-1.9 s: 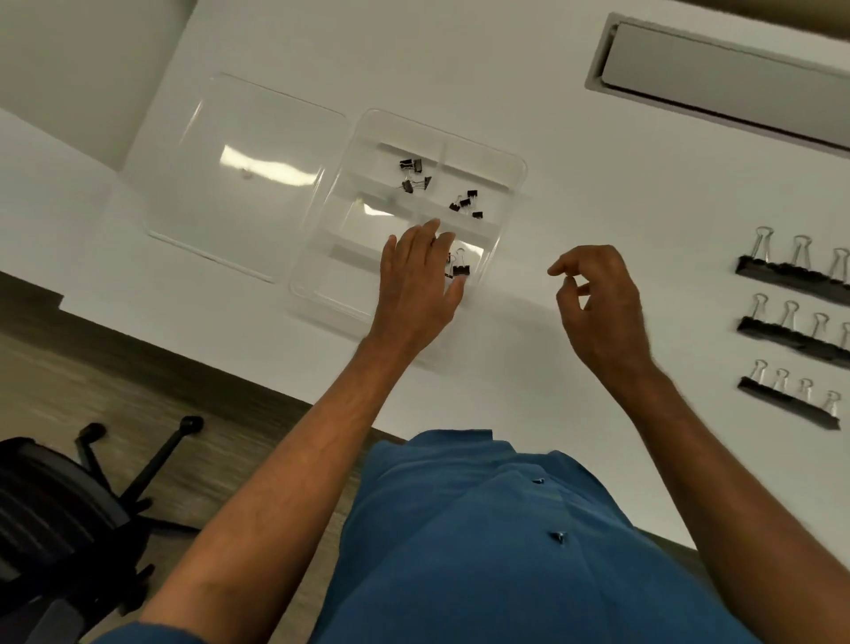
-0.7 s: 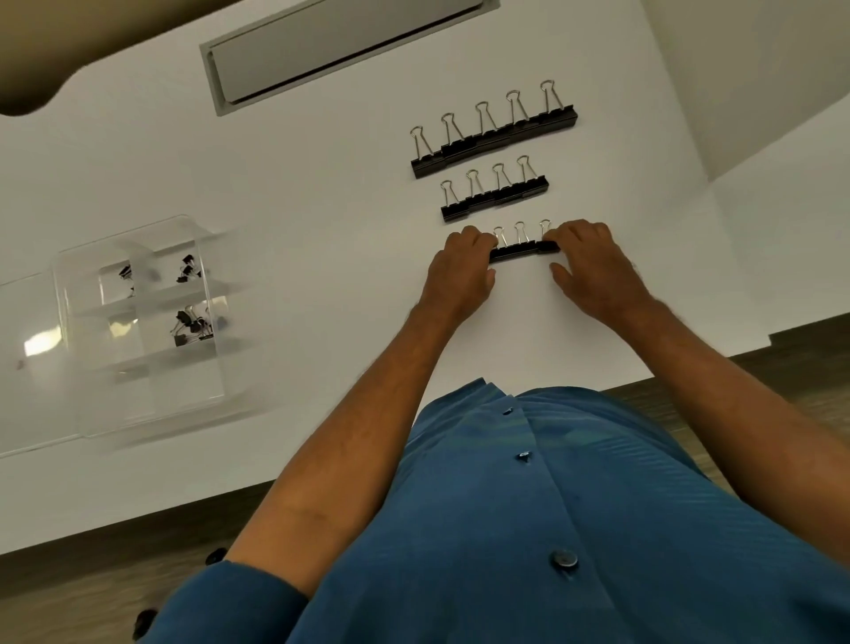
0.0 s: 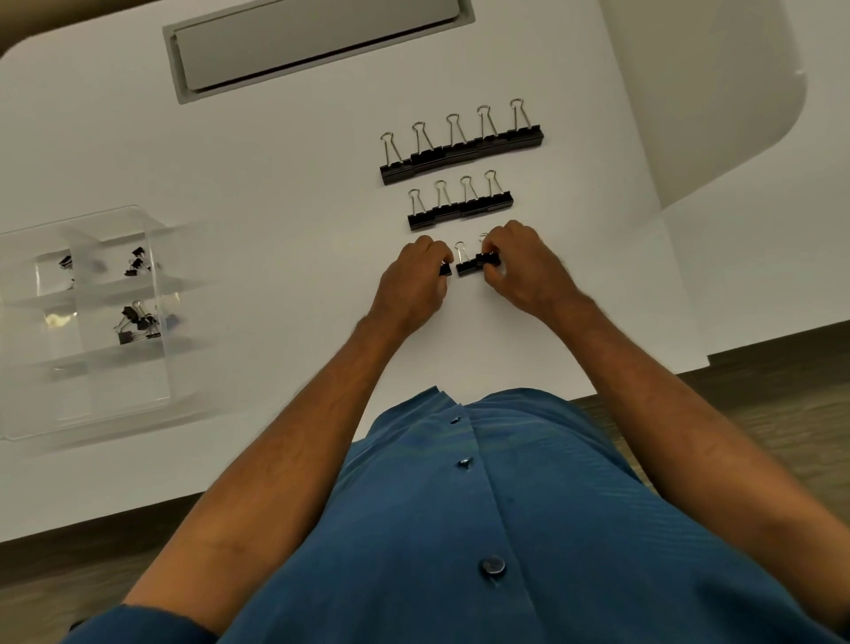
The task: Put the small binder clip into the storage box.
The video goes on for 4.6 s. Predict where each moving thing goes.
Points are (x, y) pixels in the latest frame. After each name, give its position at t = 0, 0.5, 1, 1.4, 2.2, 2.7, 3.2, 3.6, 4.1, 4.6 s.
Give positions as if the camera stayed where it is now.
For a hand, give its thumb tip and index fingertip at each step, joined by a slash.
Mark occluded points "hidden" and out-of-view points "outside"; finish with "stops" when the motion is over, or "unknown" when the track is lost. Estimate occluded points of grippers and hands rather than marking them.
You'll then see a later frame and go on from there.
bunch of small black binder clips: (442, 268) (473, 265) (472, 278) (472, 288) (445, 288) (272, 305) (53, 337) (73, 325) (66, 333) (59, 340)
bunch of small black binder clips: (481, 262) (488, 260) (494, 266) (491, 268) (469, 287) (319, 292) (120, 315) (45, 331) (46, 340) (32, 350)
left hand: (437, 274)/(443, 261) (473, 268)/(472, 252) (457, 274)/(464, 272) (459, 288)/(461, 278) (411, 295)/(424, 286) (259, 324)/(264, 306) (36, 357)/(39, 335) (54, 347)/(58, 321) (51, 361)/(11, 349) (60, 363)/(24, 352)
right hand: (489, 269)/(490, 255) (498, 274)/(486, 251) (493, 274)/(491, 262) (489, 278)/(491, 263) (464, 296)/(462, 285) (321, 298)/(314, 285) (128, 324)/(112, 311) (61, 341)/(38, 334) (64, 346)/(47, 334) (62, 340)/(41, 328)

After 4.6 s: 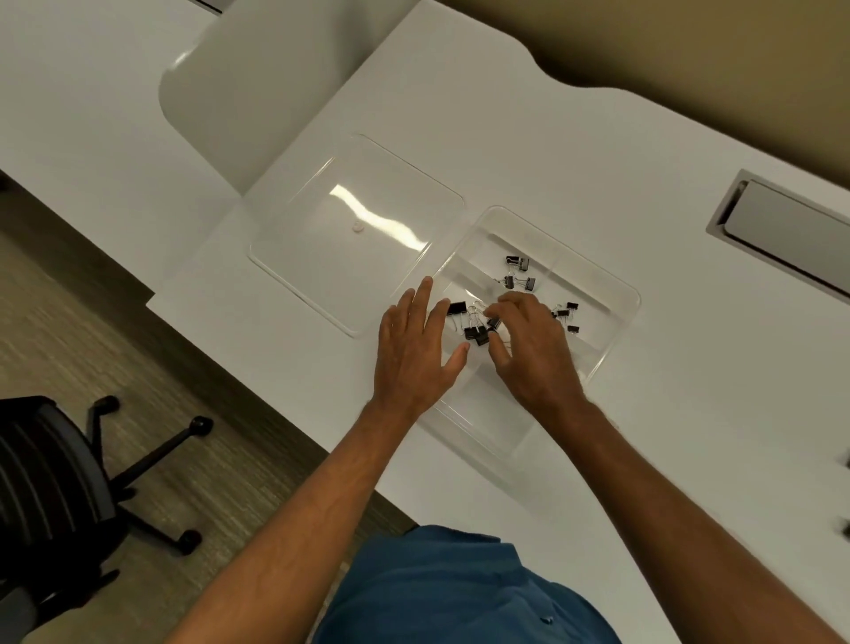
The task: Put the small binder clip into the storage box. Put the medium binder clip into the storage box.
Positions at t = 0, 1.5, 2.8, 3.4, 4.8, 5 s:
bunch of medium black binder clips: outside outside outside outside (517, 422) (505, 423)
bunch of medium black binder clips: outside outside outside outside (573, 438) (544, 425)
left hand: (467, 345)/(443, 305) outside outside outside (509, 429)/(517, 408) (498, 423)/(505, 402)
right hand: (498, 338)/(494, 315) outside outside outside (555, 442)/(555, 416) (531, 432)/(527, 406)

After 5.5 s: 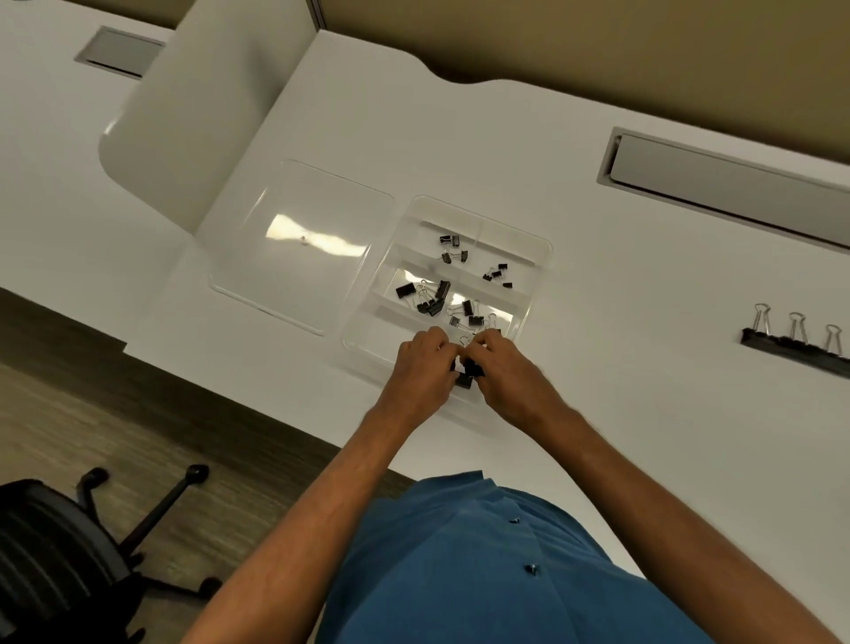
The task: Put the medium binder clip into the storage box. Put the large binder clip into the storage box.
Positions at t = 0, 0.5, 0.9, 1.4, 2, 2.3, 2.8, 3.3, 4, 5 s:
bunch of large black binder clips: (776, 343) (776, 343) (776, 343) (776, 343) (776, 343) (776, 343) (778, 338) (817, 343) (792, 349) (629, 386)
bunch of large black binder clips: (830, 361) (830, 361) (830, 361) (830, 361) (830, 361) (830, 361) (844, 369) (828, 367) (802, 356) (671, 386)
left hand: (454, 373)/(457, 352) (450, 367)/(457, 342) (508, 358)/(514, 331) (683, 385)/(692, 360) (783, 368)/(795, 346) (766, 358)/(783, 337) (766, 342)/(779, 331) (812, 349)/(823, 342) (772, 356)/(800, 345) (621, 401)/(635, 375)
right hand: (477, 378)/(462, 358) (473, 378)/(460, 355) (550, 370)/(543, 351) (771, 403)/(768, 384) outside outside outside outside (843, 380)/(840, 348) (697, 409)/(695, 380)

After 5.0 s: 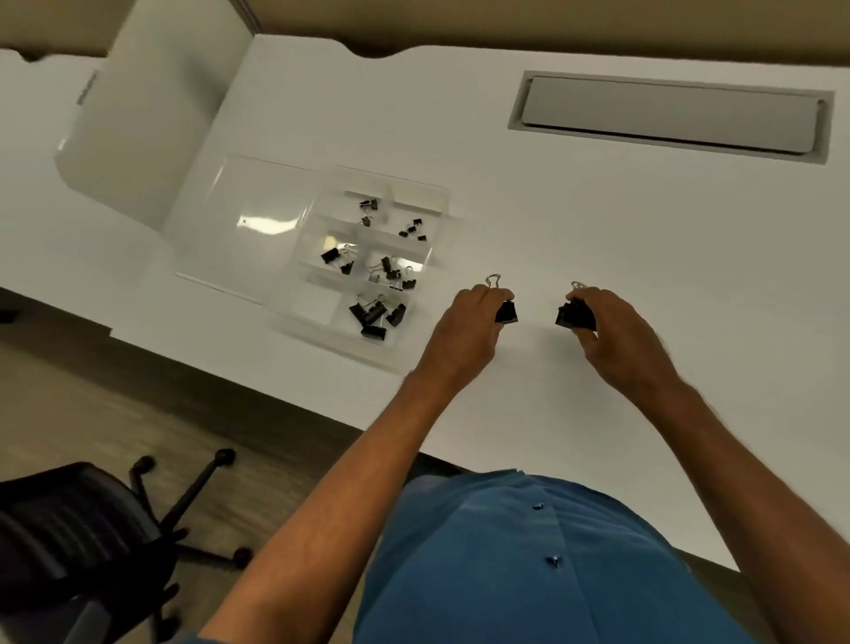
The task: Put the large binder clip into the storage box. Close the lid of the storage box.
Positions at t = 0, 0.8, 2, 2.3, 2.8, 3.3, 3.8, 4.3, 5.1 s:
bunch of large black binder clips: (503, 309) (304, 289) (293, 303) (291, 306) (291, 306) (294, 298) (305, 298) (310, 304) (310, 304)
bunch of large black binder clips: (575, 313) (341, 268) (306, 301) (313, 297) (317, 287) (324, 299) stops
left hand: (496, 325)/(506, 298) (300, 303)/(304, 278) (275, 299)/(274, 276) (276, 300)/(274, 276) (278, 300)/(276, 276) (290, 300)/(285, 276) (296, 300)/(295, 286) (237, 246)/(232, 236) (213, 211)/(191, 205)
right hand: (578, 327)/(574, 299) (335, 281)/(318, 255) (296, 309)/(279, 286) (299, 302)/(291, 286) (307, 304)/(307, 286) (327, 306)/(313, 297) (323, 300)/(311, 298) (253, 220)/(253, 206) (245, 213)/(293, 195)

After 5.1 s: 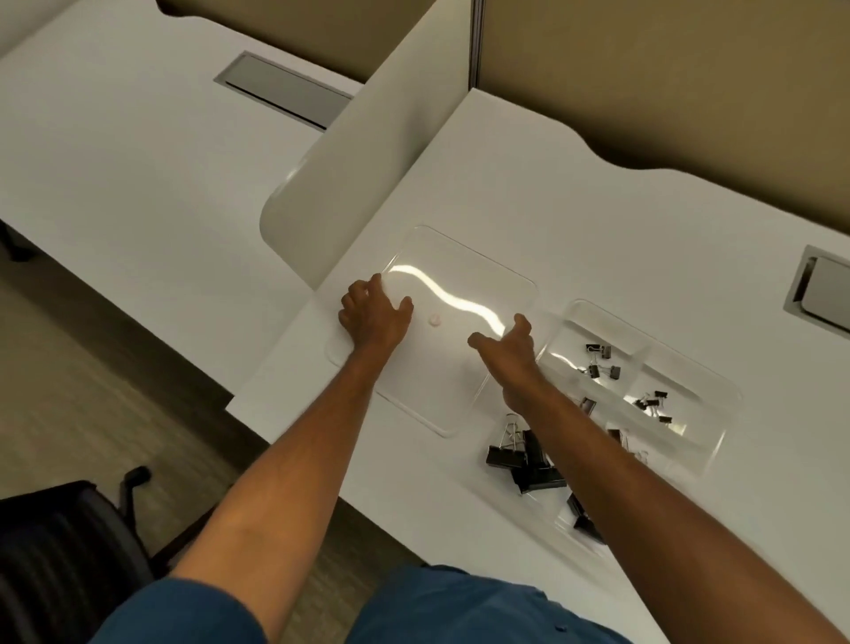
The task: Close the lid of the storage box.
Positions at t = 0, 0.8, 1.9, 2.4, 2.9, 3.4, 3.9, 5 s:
clear plastic box lid: (434, 323) (556, 229) (610, 461) (608, 436) stops
left hand: (408, 300)/(376, 280) (461, 208)/(425, 181) (524, 416)/(530, 392) (525, 396)/(525, 371) (532, 397)/(522, 402) (529, 389)/(518, 414) (582, 300)/(557, 332) (589, 306)/(562, 337)
right hand: (473, 334)/(520, 317) (759, 259)/(723, 248) (721, 539)/(736, 515) (701, 500)/(724, 488) (715, 482)/(708, 475) (709, 481)/(696, 496) (700, 480)/(691, 494) (720, 359)/(713, 387)

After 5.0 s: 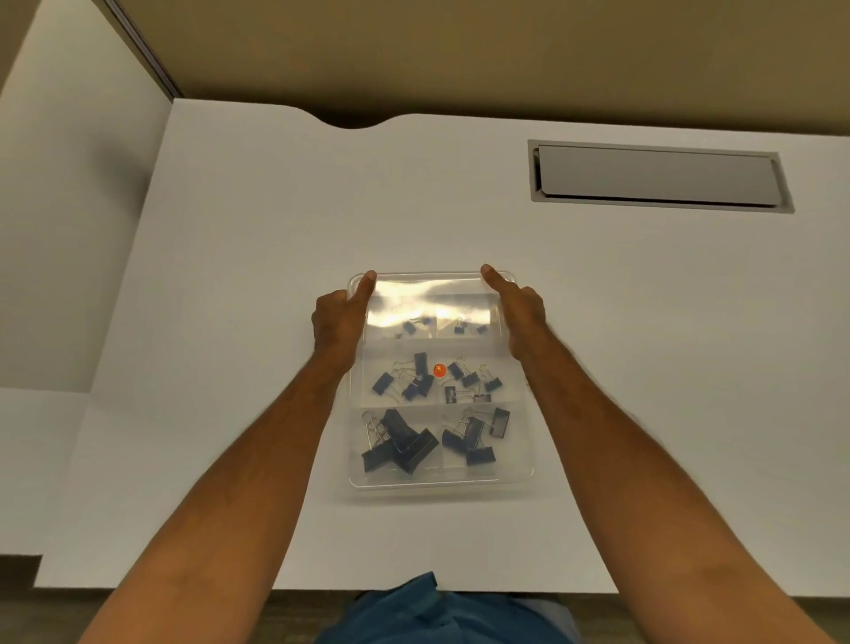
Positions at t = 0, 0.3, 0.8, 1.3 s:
left hand: (368, 273)/(362, 313) (402, 319)/(355, 294) (421, 384)/(377, 339) (431, 389)/(386, 348)
right hand: (489, 268)/(503, 290) (491, 263)/(502, 284) (466, 339)/(498, 304) (463, 399)/(503, 359)

